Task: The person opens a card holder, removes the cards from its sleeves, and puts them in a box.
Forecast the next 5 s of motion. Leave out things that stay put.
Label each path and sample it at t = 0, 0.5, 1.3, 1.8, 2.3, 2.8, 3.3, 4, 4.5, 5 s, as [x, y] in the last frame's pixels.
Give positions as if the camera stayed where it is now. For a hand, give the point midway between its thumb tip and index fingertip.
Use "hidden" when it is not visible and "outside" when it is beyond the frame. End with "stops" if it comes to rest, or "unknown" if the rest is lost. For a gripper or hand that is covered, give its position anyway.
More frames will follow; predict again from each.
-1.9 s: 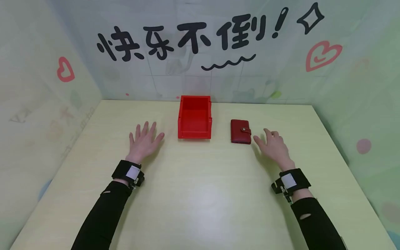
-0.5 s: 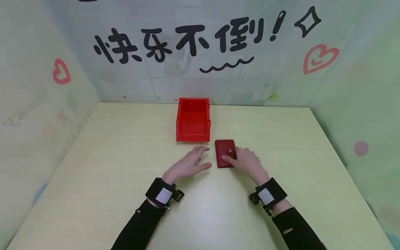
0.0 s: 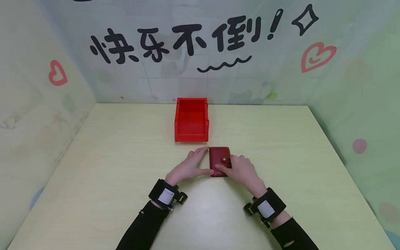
left hand: [208, 158] [209, 157] [210, 159] [210, 159] [211, 159] [215, 159] [223, 163] [224, 161] [213, 152] [202, 151]
right hand: [220, 165] [219, 164] [218, 164] [220, 163] [231, 156] [228, 156] [229, 158] [228, 159] [227, 159] [223, 157]

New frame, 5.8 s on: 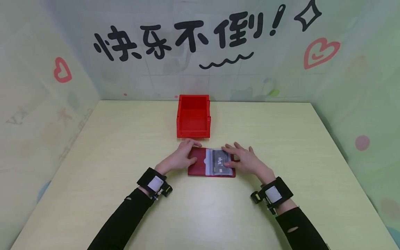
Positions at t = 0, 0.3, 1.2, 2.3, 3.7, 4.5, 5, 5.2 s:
black VIP card: [221, 162] [221, 162] [220, 162] [219, 162] [207, 158] [199, 150] [194, 138] [192, 131]
left hand: [197, 152] [199, 154] [209, 152] [208, 157] [203, 156] [195, 145] [190, 134] [189, 127]

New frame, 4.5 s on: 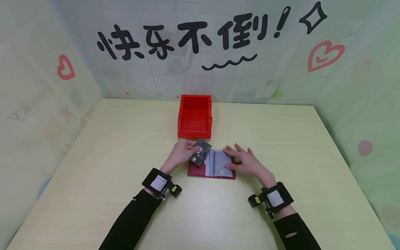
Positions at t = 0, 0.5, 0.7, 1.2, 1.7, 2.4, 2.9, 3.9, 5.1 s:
black VIP card: [201, 152] [197, 140] [195, 133] [198, 122] stops
left hand: [197, 147] [192, 135] [191, 128] [193, 115] [194, 115] [199, 122] [199, 124] [210, 158] [211, 159]

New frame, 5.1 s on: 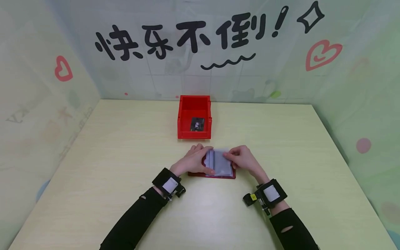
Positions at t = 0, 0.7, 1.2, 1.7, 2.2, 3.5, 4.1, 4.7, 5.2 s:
left hand: [211, 159] [215, 161] [217, 157] [210, 150] [197, 148] [212, 152] [211, 154] stops

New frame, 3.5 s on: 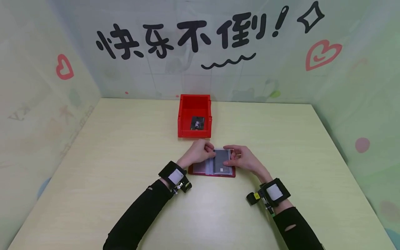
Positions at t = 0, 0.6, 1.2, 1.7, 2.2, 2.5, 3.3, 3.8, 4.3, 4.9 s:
plain black card: [223, 161] [223, 161] [223, 161] [222, 161] [222, 161] [222, 161] [219, 161] [214, 161] [203, 156] [197, 135]
left hand: [212, 150] [212, 153] [211, 153] [211, 156] [211, 155] [211, 155] [208, 157] [206, 158] [199, 152] [192, 129]

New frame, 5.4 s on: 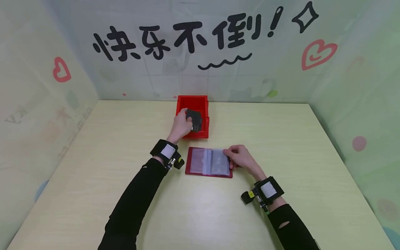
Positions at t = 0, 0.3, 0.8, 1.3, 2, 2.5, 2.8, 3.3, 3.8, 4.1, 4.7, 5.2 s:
left hand: [188, 114] [188, 113] [192, 118] [196, 125] [197, 127] [198, 130] [204, 151] [205, 157] [204, 151] [201, 153] stops
right hand: [221, 154] [221, 154] [221, 154] [221, 154] [221, 154] [220, 154] [220, 154] [221, 153] [209, 155] [207, 157] [218, 155] [218, 156]

